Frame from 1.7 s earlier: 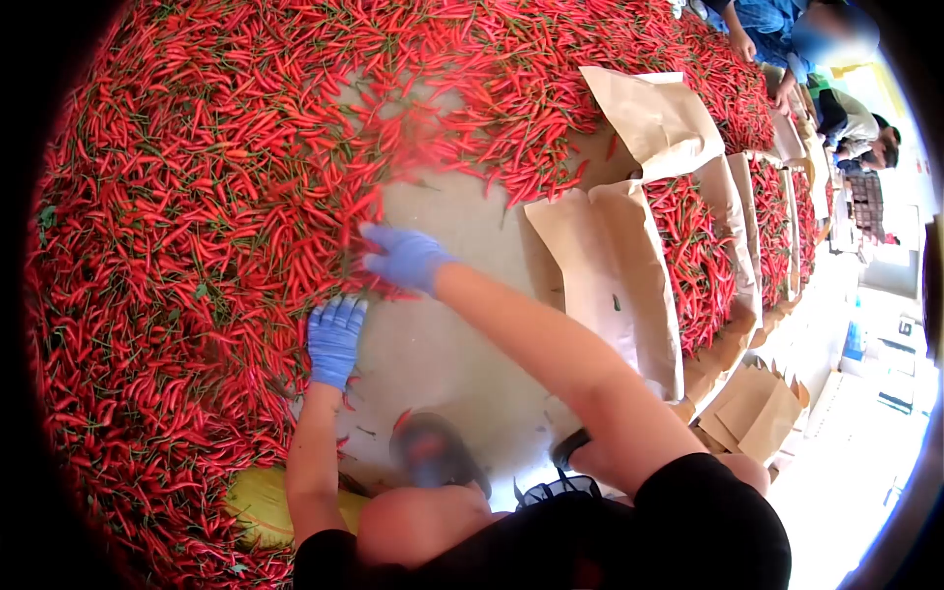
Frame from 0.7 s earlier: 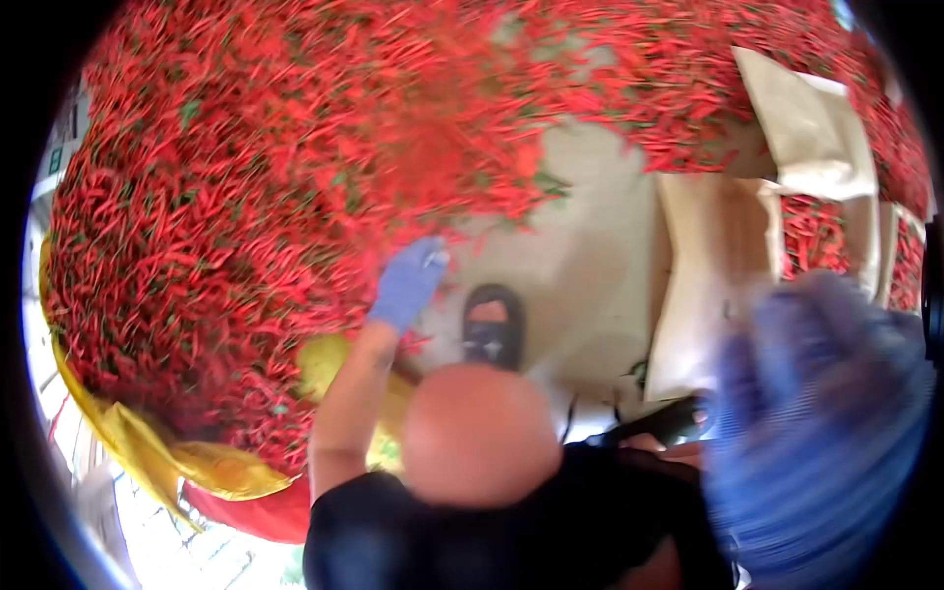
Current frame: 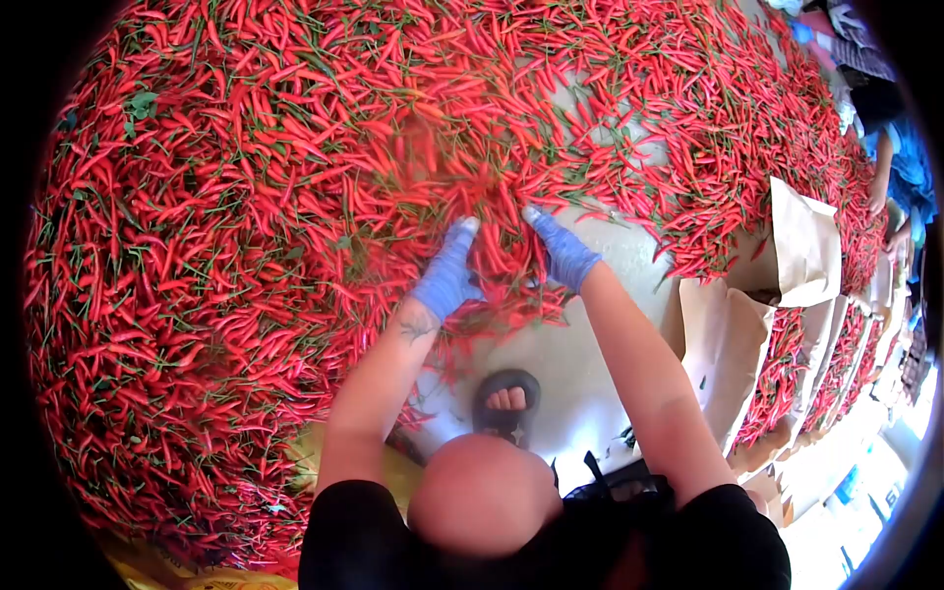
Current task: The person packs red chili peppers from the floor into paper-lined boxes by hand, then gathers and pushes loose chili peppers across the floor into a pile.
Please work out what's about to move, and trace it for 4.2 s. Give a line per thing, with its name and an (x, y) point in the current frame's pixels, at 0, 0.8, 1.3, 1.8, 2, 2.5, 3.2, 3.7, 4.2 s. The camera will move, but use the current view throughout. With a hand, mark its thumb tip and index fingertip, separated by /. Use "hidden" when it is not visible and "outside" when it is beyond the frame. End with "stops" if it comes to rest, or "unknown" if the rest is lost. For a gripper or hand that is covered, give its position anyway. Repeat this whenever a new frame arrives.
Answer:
double handful of red chili peppers: (501, 248) (549, 307) (817, 397) hidden hidden hidden hidden hidden hidden
left hand: (472, 223)/(467, 224) (526, 294)/(532, 262) (839, 366)/(835, 359) (774, 328)/(773, 298) (770, 332)/(774, 307) (780, 330)/(787, 307) (782, 353)/(787, 347) (809, 338)/(812, 334) (735, 329)/(728, 321)
right hand: (529, 209)/(516, 217) (575, 272)/(547, 253) (837, 364)/(827, 357) (821, 331)/(815, 321) (795, 326)/(805, 308) (802, 343)/(801, 328) (720, 444)/(716, 436) (729, 439)/(720, 429) (776, 346)/(789, 319)

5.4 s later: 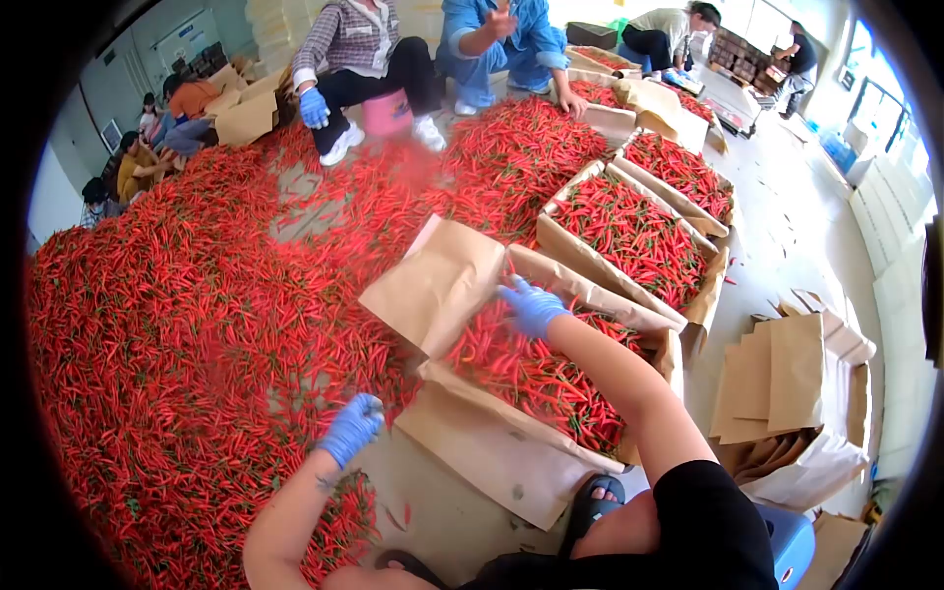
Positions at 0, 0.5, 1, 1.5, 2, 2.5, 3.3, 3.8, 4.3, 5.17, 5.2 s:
left hand: (382, 419)/(380, 408) (438, 459)/(441, 436) (513, 373)/(496, 349) (512, 382)/(503, 356) (512, 381)/(505, 357) (516, 381)/(510, 353) (524, 368)/(500, 332) (534, 397)/(541, 361) (560, 421)/(559, 394) (361, 509)/(361, 491) (364, 505)/(363, 487)
right hand: (517, 320)/(504, 290) (490, 382)/(481, 353) (508, 390)/(494, 367) (512, 312)/(521, 288) (573, 339)/(574, 316) (537, 372)/(530, 343) (571, 402)/(582, 366) (605, 417)/(605, 379) (567, 340)/(572, 308) (483, 325)/(491, 315) (470, 336)/(478, 327)

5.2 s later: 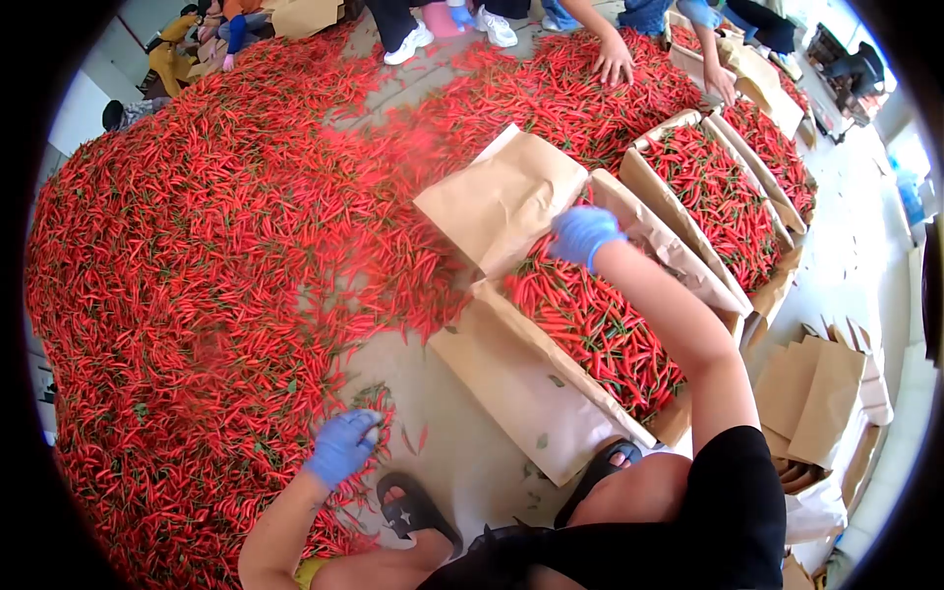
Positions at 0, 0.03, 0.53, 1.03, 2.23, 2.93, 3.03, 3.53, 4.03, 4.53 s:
paper-lined box of red chili peppers: (590, 324) (590, 324) (612, 286) (613, 293) (722, 310) (729, 266) (729, 241) (768, 203) stops
small clump of green leaves: hidden hidden hidden hidden (550, 463) (550, 463) (550, 463) (550, 463) (537, 460) (674, 339)
left hand: (378, 435)/(381, 415) (382, 430)/(385, 411) (449, 451)/(454, 433) (470, 492)/(478, 479) (683, 274)/(662, 238) (700, 194)/(687, 175) (664, 174)/(655, 159) (558, 413)/(569, 404) (458, 377)/(469, 359) (363, 422)/(365, 399)
right hand: (554, 254)/(564, 244) (539, 264)/(548, 254) (513, 323)/(489, 304) (515, 324)/(490, 302) (694, 359)/(704, 316) (789, 325)/(788, 325) (795, 291)/(791, 296) (637, 322)/(634, 308) (557, 467)/(549, 463) (624, 370)/(615, 357)

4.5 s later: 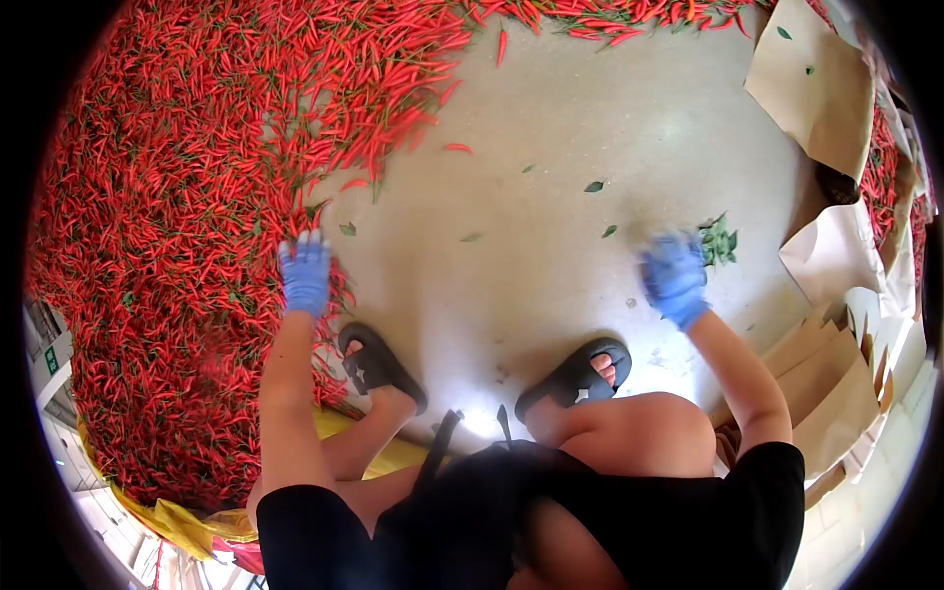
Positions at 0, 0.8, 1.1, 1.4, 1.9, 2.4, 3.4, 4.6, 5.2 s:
green leaf: hidden hidden hidden hidden hidden outside (642, 126) (626, 168) (626, 168)
left hand: (323, 267)/(326, 240) (326, 173)/(332, 158) (470, 191)/(502, 195) (427, 122)/(449, 121) (485, 30)/(503, 11) (469, 26)/(476, 14) outside (609, 5)/outside (619, 1)/outside
right hand: (644, 265)/(637, 244) (749, 144)/(738, 126) (791, 132)/(781, 107) (870, 187)/(866, 186) (568, 5)/outside outside (681, 108)/(663, 102) outside outside

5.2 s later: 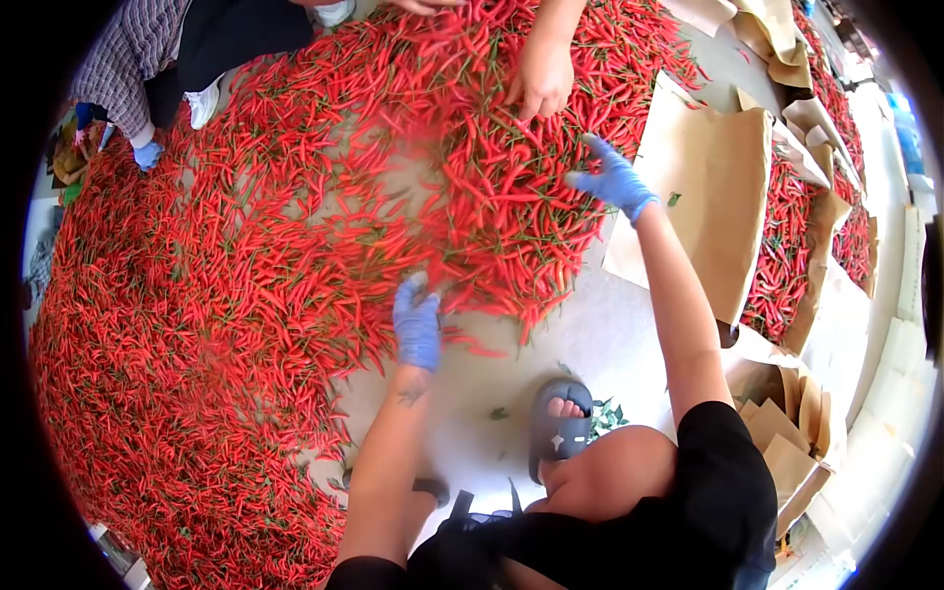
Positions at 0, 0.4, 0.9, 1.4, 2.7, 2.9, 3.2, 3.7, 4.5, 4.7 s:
handful of red chili peppers: (524, 177) (511, 170) (626, 188) (655, 244) hidden hidden hidden hidden hidden hidden
single red chili pepper: (661, 168) (661, 168) hidden hidden (655, 234) (645, 229) hidden hidden hidden hidden
left hand: (437, 297)/(426, 275) (459, 303)/(441, 280) (461, 307)/(445, 286) (467, 291)/(449, 270) (447, 320)/(436, 296) (447, 319)/(434, 296) (456, 313)/(446, 294) (458, 315)/(455, 300) (275, 366)/(275, 335) (191, 473)/(179, 471)
right hand: (568, 177)/(583, 136) (502, 222)/(497, 176) (638, 197)/(630, 151) (690, 263)/(657, 206) (656, 249)/(660, 242) (648, 242)/(654, 238) (579, 232)/(580, 232) (506, 330)/(502, 300) (537, 300)/(520, 269) (430, 332)/(424, 303)

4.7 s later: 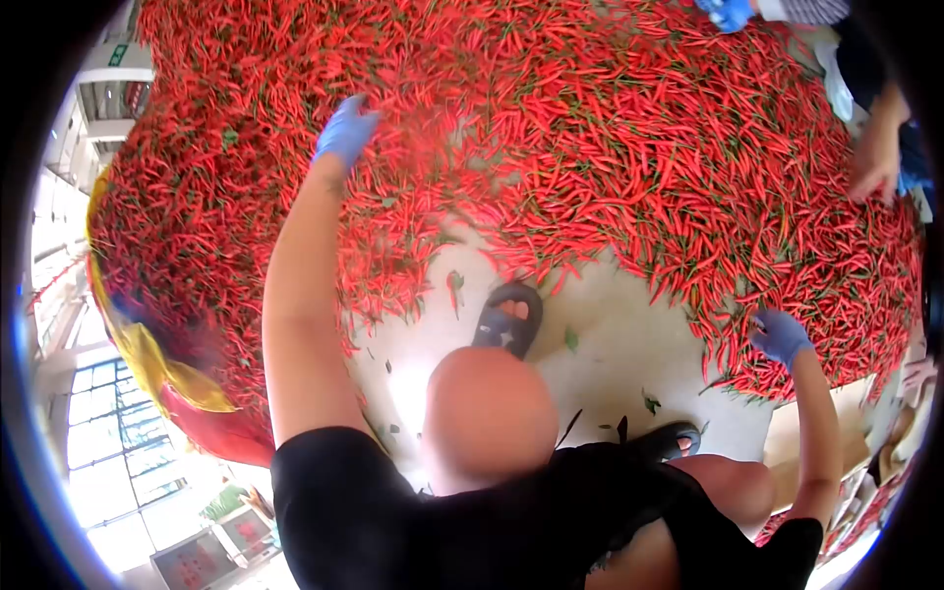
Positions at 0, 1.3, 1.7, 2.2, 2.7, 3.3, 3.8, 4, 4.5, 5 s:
left hand: (379, 113)/(358, 95) (538, 246)/(552, 229) (528, 195)/(540, 181) (542, 231)/(539, 214) (513, 217)/(514, 210) (531, 263)/(547, 260) (508, 183)/(509, 152) (517, 181)/(518, 151) (625, 219)/(626, 205) (594, 220)/(602, 216)
right hand: (750, 338)/(754, 317) (731, 203)/(737, 182) (577, 249)/(573, 225) (609, 239)/(611, 224) (544, 212)/(552, 211) (593, 264)/(588, 236) (801, 281)/(809, 249) (710, 235)/(710, 221) (740, 244)/(749, 220) (640, 231)/(645, 225)

